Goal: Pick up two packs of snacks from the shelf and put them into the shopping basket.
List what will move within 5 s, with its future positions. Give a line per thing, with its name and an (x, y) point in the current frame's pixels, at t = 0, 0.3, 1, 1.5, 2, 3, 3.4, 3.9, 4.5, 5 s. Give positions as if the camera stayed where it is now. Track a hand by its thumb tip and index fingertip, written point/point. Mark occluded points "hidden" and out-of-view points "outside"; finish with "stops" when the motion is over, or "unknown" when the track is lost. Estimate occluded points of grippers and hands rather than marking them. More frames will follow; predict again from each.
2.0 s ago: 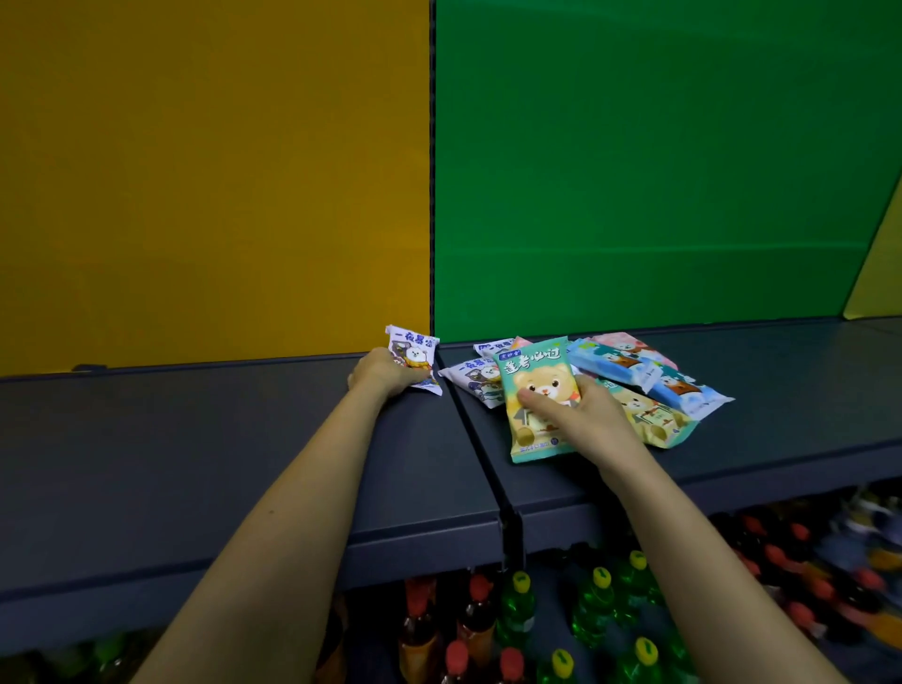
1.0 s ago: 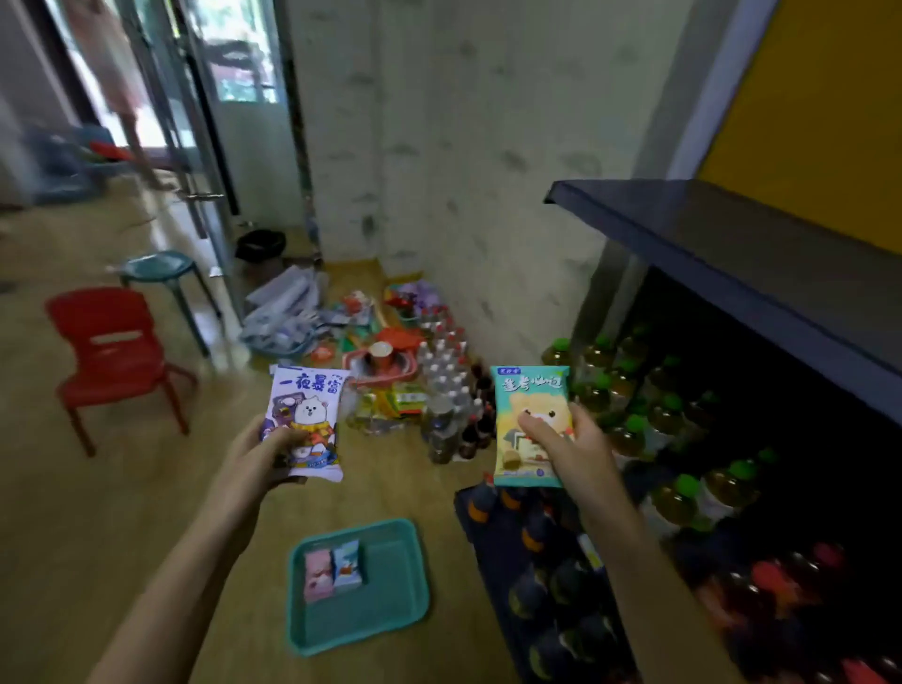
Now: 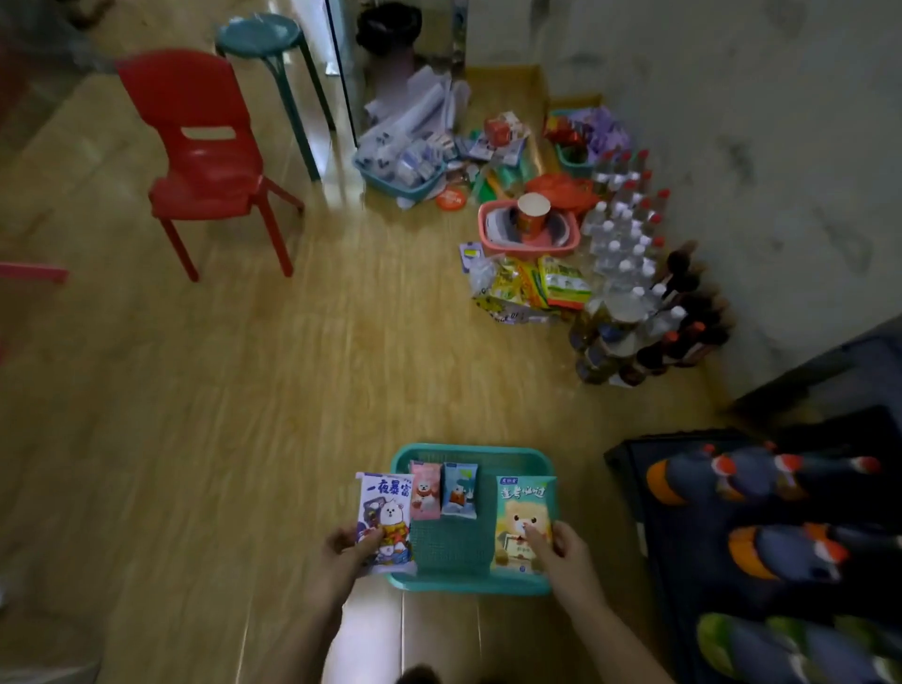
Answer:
purple snack pack with white bear: (385, 522) (419, 497) (427, 486) stops
green snack pack with yellow bear: (523, 523) (481, 496) (459, 488) stops
left hand: (381, 534)/(381, 537) (414, 507)/(408, 510) (421, 487)/(409, 487) (429, 374)/(424, 375) unknown
right hand: (525, 533)/(524, 535) (486, 501)/(483, 498) (464, 489)/(477, 487) (636, 406)/(638, 389) unknown

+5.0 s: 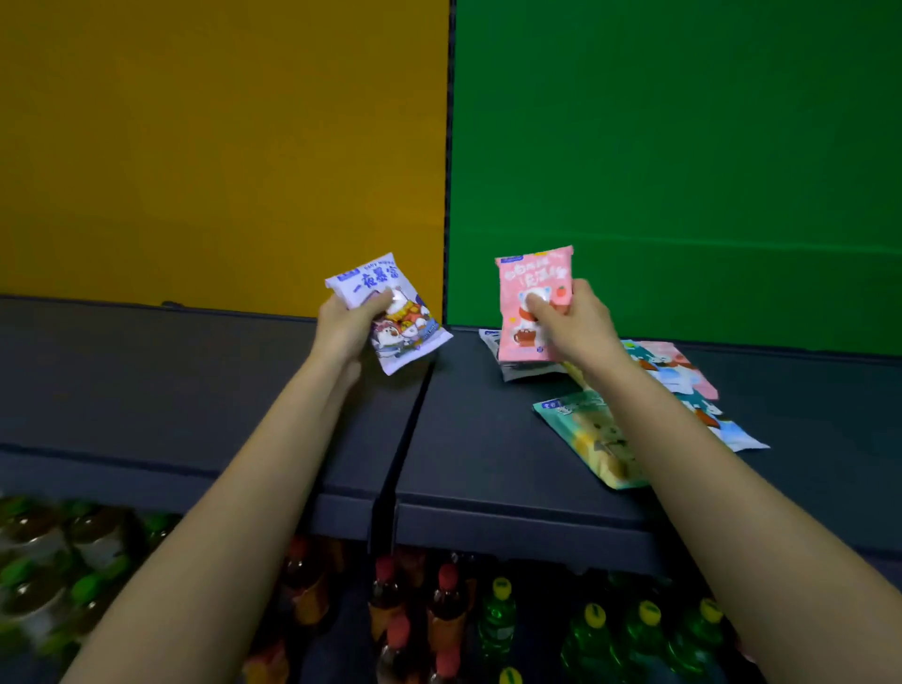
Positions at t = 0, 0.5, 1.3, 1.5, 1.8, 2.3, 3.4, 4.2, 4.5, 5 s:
purple snack pack with white bear: (390, 313) outside hidden hidden outside outside outside stops
pink snack pack with white bear: (534, 303) (161, 496) outside outside outside outside outside stops
left hand: (394, 297)/(388, 289) outside unknown
right hand: (520, 295)/(538, 300) (132, 482)/(141, 476) outside outside outside outside outside outside outside outside

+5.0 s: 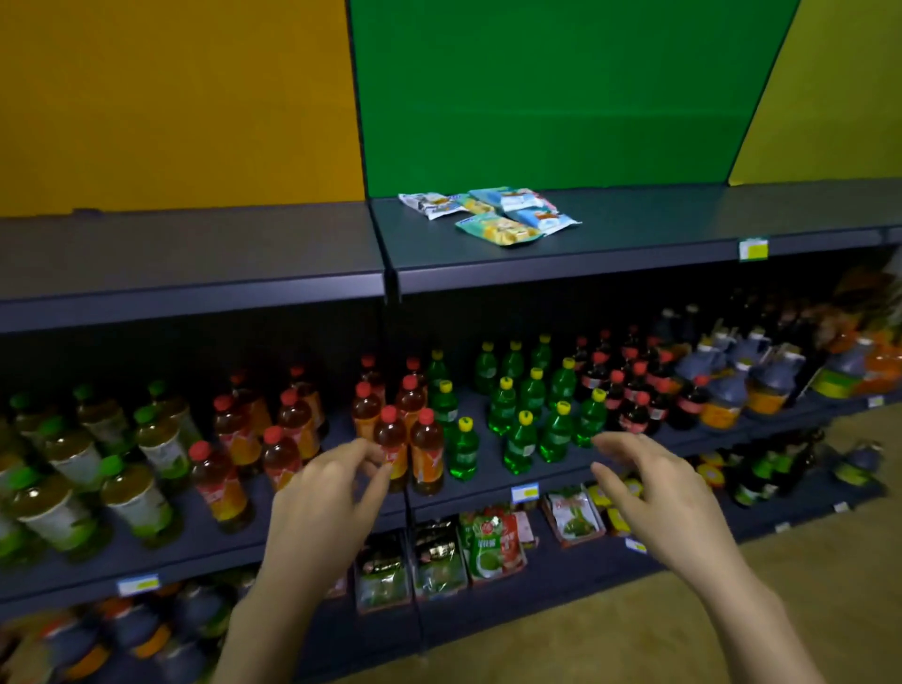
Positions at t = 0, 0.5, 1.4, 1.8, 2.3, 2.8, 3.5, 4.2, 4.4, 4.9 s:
green snack pack with yellow bear: (498, 228) (498, 228) (484, 231) (404, 211) (203, 526) hidden outside outside outside outside
blue snack pack: (506, 199) (506, 199) (502, 191) (501, 166) (331, 360) outside outside outside outside outside
left hand: (392, 462)/(389, 460) (458, 245)/(450, 254) (504, 220)/(451, 207) (412, 198)/(382, 198) (172, 518)/(125, 541) unknown
right hand: (591, 462)/(588, 434) (566, 256)/(562, 247) (488, 197)/(515, 204) (496, 158)/(499, 168) (312, 363)/(312, 364) outside outside outside outside outside

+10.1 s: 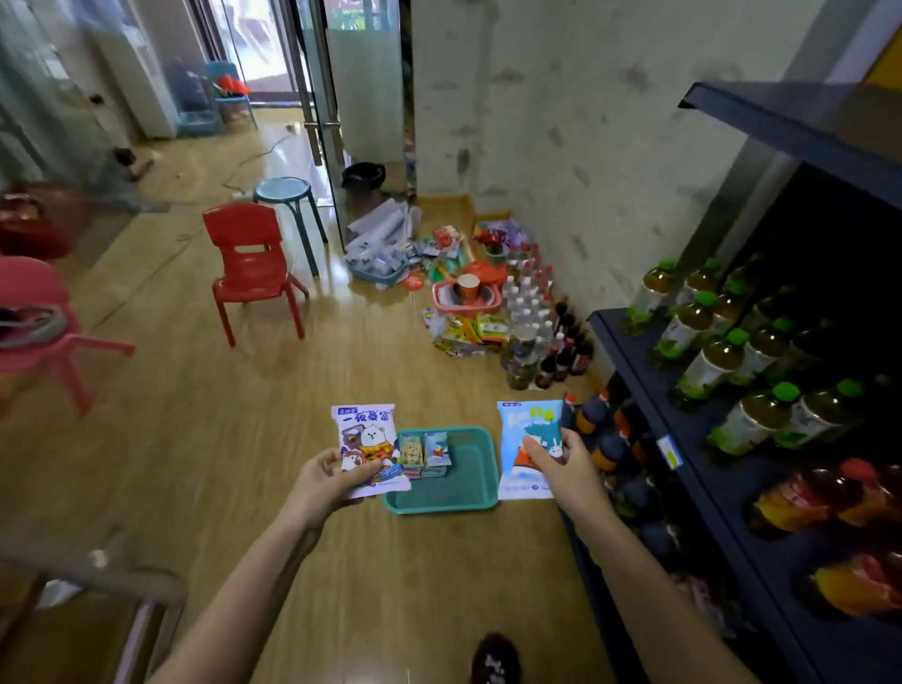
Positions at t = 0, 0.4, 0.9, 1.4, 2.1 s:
purple snack pack with white bear: (369, 448) (379, 402) (394, 415) (408, 443) (411, 444)
blue snack pack: (530, 448) (477, 397) (448, 416) (435, 446) (434, 444)
left hand: (381, 469)/(371, 459) (391, 402)/(385, 403) (388, 418)/(394, 416) (406, 446)/(404, 449) (404, 441)/(397, 440)
right hand: (525, 436)/(534, 430) (475, 386)/(479, 379) (447, 409)/(449, 410) (438, 442)/(442, 439) (442, 437)/(449, 438)

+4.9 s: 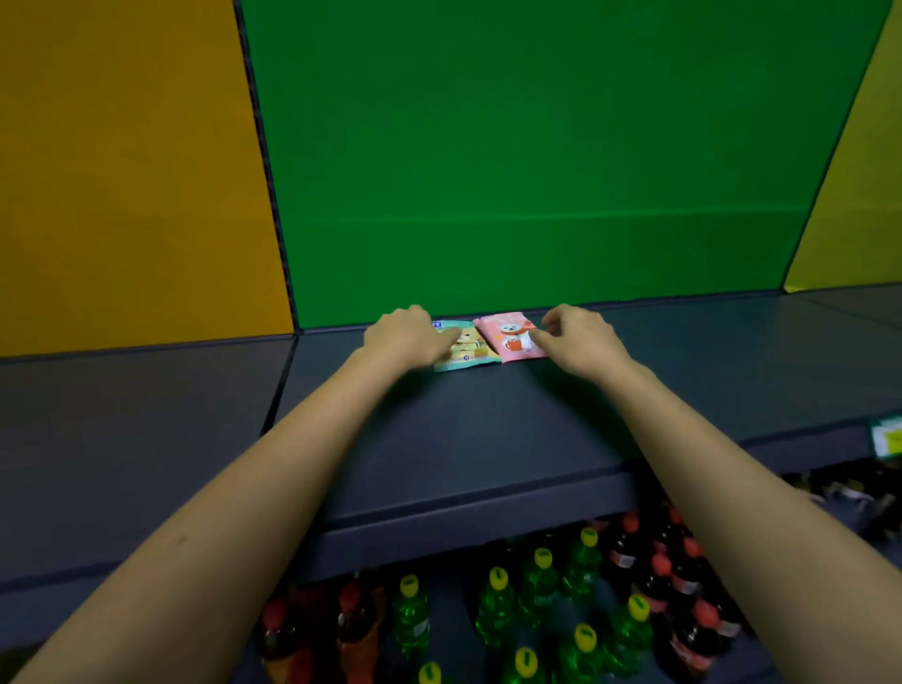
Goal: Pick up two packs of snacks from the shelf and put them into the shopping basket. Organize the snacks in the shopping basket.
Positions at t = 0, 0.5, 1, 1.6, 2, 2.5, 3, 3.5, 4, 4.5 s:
green snack pack with yellow bear: (464, 346) (461, 333) (173, 383) hidden hidden hidden hidden outside outside hidden
pink snack pack with white bear: (512, 336) (511, 330) (392, 306) hidden hidden hidden outside outside outside outside
left hand: (459, 329)/(414, 325) (488, 341)/(444, 337) (209, 379)/(170, 370) unknown
right hand: (531, 333)/(544, 324) (497, 340)/(523, 333) (396, 316)/(401, 344) unknown

